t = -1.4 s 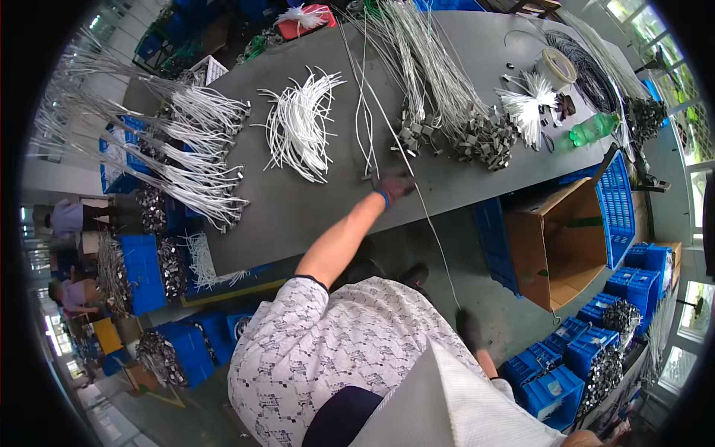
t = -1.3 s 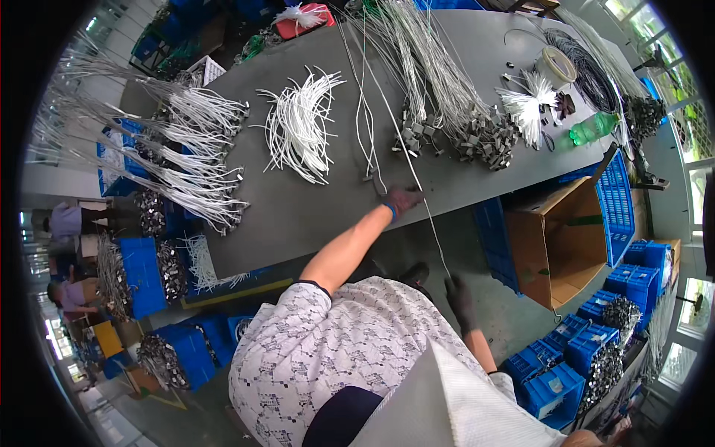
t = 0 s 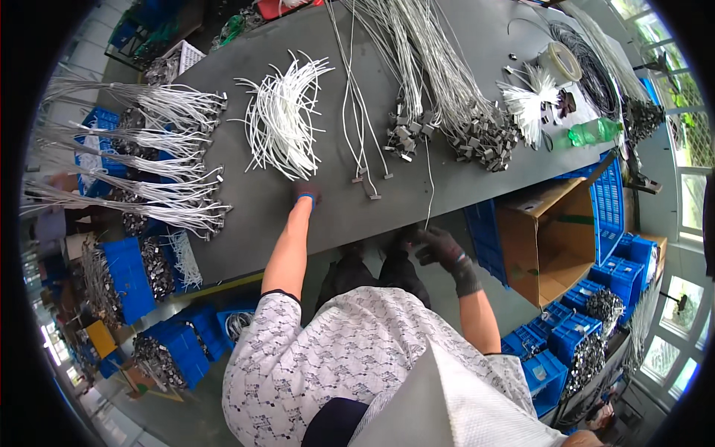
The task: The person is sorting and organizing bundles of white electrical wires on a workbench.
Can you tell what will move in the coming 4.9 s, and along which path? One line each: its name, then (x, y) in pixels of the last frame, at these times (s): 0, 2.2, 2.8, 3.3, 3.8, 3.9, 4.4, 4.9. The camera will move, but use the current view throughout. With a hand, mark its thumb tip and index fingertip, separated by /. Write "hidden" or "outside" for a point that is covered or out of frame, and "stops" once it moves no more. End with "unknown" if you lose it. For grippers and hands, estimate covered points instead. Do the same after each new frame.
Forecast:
thin wire with metal end: (430, 179) (394, 130) (379, 125) hidden hidden hidden hidden hidden
white sleeve tube: hidden (399, 146) (384, 134) hidden hidden hidden hidden hidden
thin wire with metal end: hidden hidden hidden (463, 179) (459, 218) (461, 230) (461, 254) (451, 246)
white sleeve tube: hidden hidden (327, 124) (312, 148) (363, 182) (380, 172) (435, 178) (436, 109)
left hand: (325, 191)/(322, 191) (417, 197)/(418, 198) (338, 153)/(329, 154) (324, 180)/(319, 178) (378, 216)/(377, 219) (401, 213)/(401, 214) (468, 201)/(467, 204) (452, 162)/(448, 161)
right hand: (427, 237)/(423, 239) (431, 183)/(417, 190) (467, 172)/(470, 160) (472, 209)/(483, 206) (459, 319)/(459, 321) (459, 351)/(461, 351) (471, 383)/(470, 383) (472, 360)/(470, 357)

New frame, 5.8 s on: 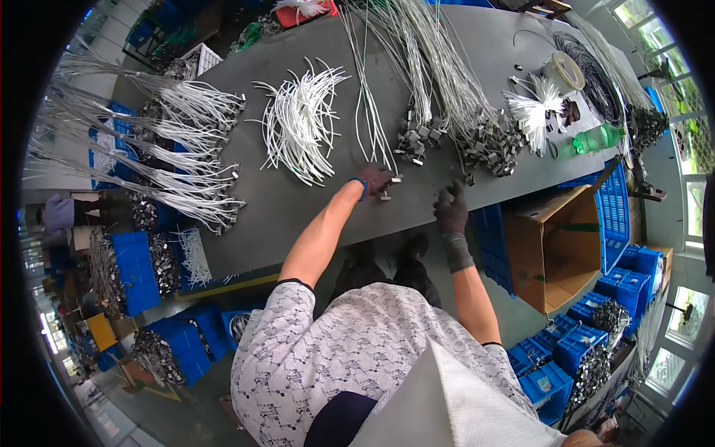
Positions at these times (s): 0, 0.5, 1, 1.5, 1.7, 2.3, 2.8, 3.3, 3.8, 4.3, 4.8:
thin wire with metal end: hidden (461, 160) (469, 156) (468, 228) (460, 245) (472, 246) (437, 214) (399, 146) (387, 130) hidden hidden
white sleeve tube: hidden (325, 125) (341, 150) (392, 173) (425, 184) (428, 107) (417, 144) (397, 141) (392, 140) hidden hidden
thin wire with metal end: hidden hidden hidden hidden hidden hidden hidden hidden hidden (457, 161) (472, 223)
white sleeve tube: hidden hidden hidden hidden hidden hidden hidden hidden hidden (329, 124) (347, 142)
left hand: (392, 177)/(390, 181) (339, 149)/(331, 151) (357, 180)/(358, 184) (413, 205)/(415, 205) (451, 222)/(454, 223) (464, 150)/(462, 154) (436, 199)/(433, 199) (413, 183)/(413, 184) (413, 178)/(413, 184) (346, 145)/(339, 148) (362, 172)/(365, 175)
right hand: (441, 189)/(450, 181) (461, 184)/(467, 183) (474, 179)/(482, 179) (449, 323)/(451, 326) (458, 351)/(459, 351) (478, 377)/(478, 376) (463, 317)/(462, 316) (429, 207)/(418, 213) (414, 187)/(414, 186) (460, 186)/(469, 185) (467, 335)/(466, 336)

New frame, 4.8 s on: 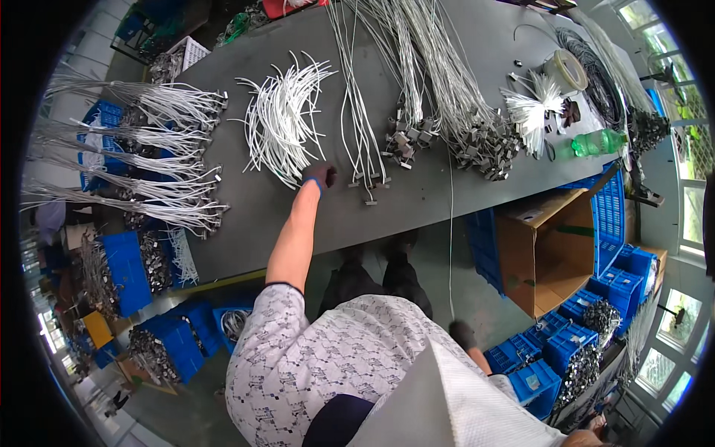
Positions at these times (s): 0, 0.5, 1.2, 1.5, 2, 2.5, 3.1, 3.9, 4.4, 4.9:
thin wire with metal end: (451, 212) (432, 226) (422, 223) (402, 214) (391, 213) (396, 219) (365, 109) (360, 124) hidden hidden
white sleeve tube: (315, 136) (403, 178) (397, 109) (334, 103) (289, 59) (299, 60) (384, 143) (373, 148) (373, 148) hidden
thin wire with metal end: hidden hidden hidden hidden hidden hidden hidden hidden (478, 144) (465, 219)
white sleeve tube: hidden hidden hidden hidden hidden hidden hidden (308, 81) (294, 139) (368, 159)
left hand: (333, 168)/(336, 171) (439, 219)/(437, 219) (410, 147)/(410, 147) (356, 129)/(353, 131) (333, 110)/(330, 111) (345, 114)/(345, 114) (409, 196)/(405, 196) (300, 108)/(296, 112) (314, 170)/(316, 174) (390, 209)/(393, 210)
right hand: (451, 329)/(451, 329) (465, 360)/(462, 357) (466, 348)/(465, 344) (465, 346)/(465, 344) (451, 349)/(453, 346) (449, 346)/(450, 342) (424, 187)/(417, 183) (463, 174)/(473, 157) (491, 177)/(496, 171) (457, 327)/(458, 324)

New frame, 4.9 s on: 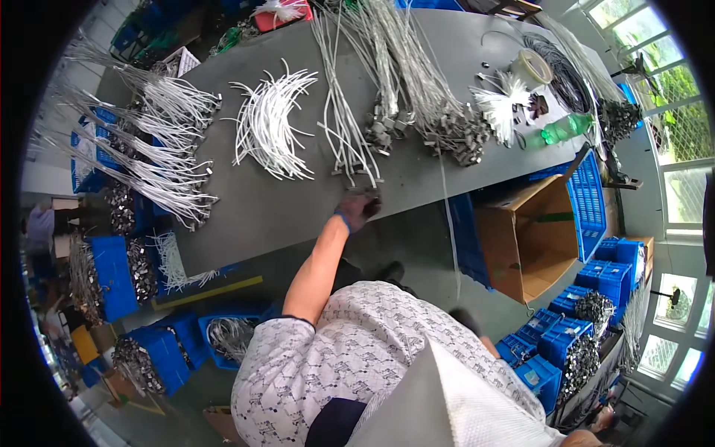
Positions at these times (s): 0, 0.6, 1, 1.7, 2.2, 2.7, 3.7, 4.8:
thin wire with metal end: (449, 212) (443, 266) (412, 222) (361, 108) hidden hidden hidden hidden
white sleeve tube: (355, 151) (407, 136) (387, 127) (367, 131) (358, 141) hidden hidden hidden
thin wire with metal end: hidden hidden hidden hidden (419, 119) (430, 142) (431, 218) (403, 215)
white sleeve tube: hidden hidden hidden hidden (286, 133) (286, 133) (383, 173) (386, 143)
left hand: (376, 193)/(378, 193) (440, 164)/(438, 167) (411, 178)/(408, 174) (379, 183)/(379, 186) (319, 151)/(316, 154) (314, 153)/(307, 156) (414, 204)/(414, 204) (406, 198)/(404, 200)
right hand: (449, 320)/(449, 318) (466, 376)/(464, 375) (458, 330)/(455, 327) (387, 173)/(392, 167) (427, 146)/(431, 138) (432, 166)/(443, 162) (454, 325)/(454, 323) (446, 338)/(446, 335)

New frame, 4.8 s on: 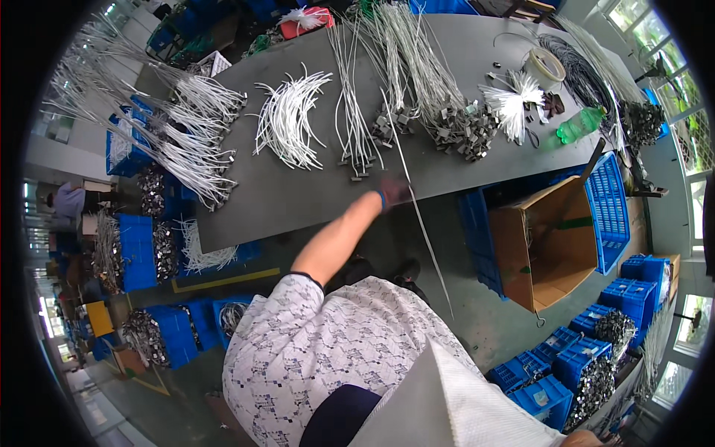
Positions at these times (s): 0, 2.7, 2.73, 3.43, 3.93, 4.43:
thin wire with metal end: hidden (450, 250) (449, 245) (407, 218) (383, 210) (401, 200)
white sleeve tube: hidden (417, 122) (413, 110) (338, 91) (333, 86) (340, 85)
left hand: (412, 188)/(412, 190) (444, 149)/(442, 152) (447, 138)/(444, 141) (367, 107)/(366, 111) (350, 100)/(350, 103) (359, 95)/(361, 100)
right hand: (447, 344)/(448, 342) (467, 388)/(467, 387) (467, 389)/(467, 387) (463, 355)/(463, 351) (445, 353)/(446, 348) (463, 345)/(463, 343)

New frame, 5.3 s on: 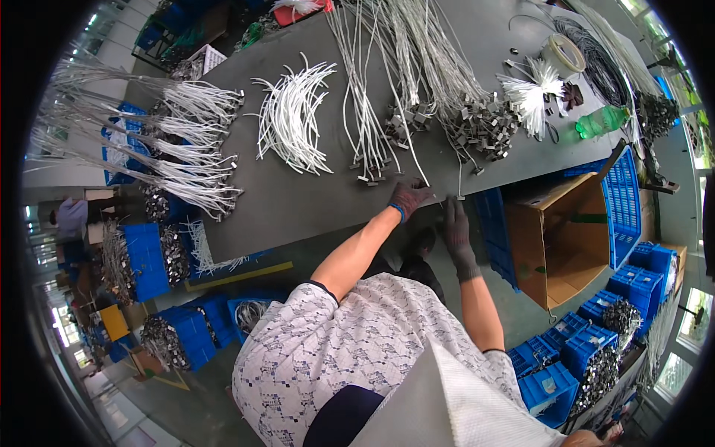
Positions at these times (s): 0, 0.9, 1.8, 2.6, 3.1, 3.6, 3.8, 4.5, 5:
white sleeve tube: (410, 143) (364, 136) hidden hidden hidden hidden hidden hidden hidden
thin wire with metal end: hidden (439, 145) (452, 167) (461, 221) (461, 247) (461, 246) (436, 219) (386, 110) (370, 114)
white sleeve tube: hidden (312, 130) (342, 129) (354, 143) (421, 182) (395, 87) (399, 109) (394, 140) (382, 138)
left hand: (433, 191)/(430, 191) (321, 169)/(317, 170) (340, 179)/(334, 177) (339, 176)/(344, 179) (460, 212)/(457, 211) (447, 132)/(443, 131) (420, 170)/(420, 169) (400, 199)/(402, 197) (354, 167)/(355, 162)
right hand: (443, 211)/(448, 200) (436, 174)/(449, 167) (443, 213)/(443, 216) (459, 353)/(459, 353) (481, 362)/(481, 362) (473, 364)/(473, 363) (470, 352)/(469, 350) (409, 176)/(404, 184) (468, 188)/(483, 178)

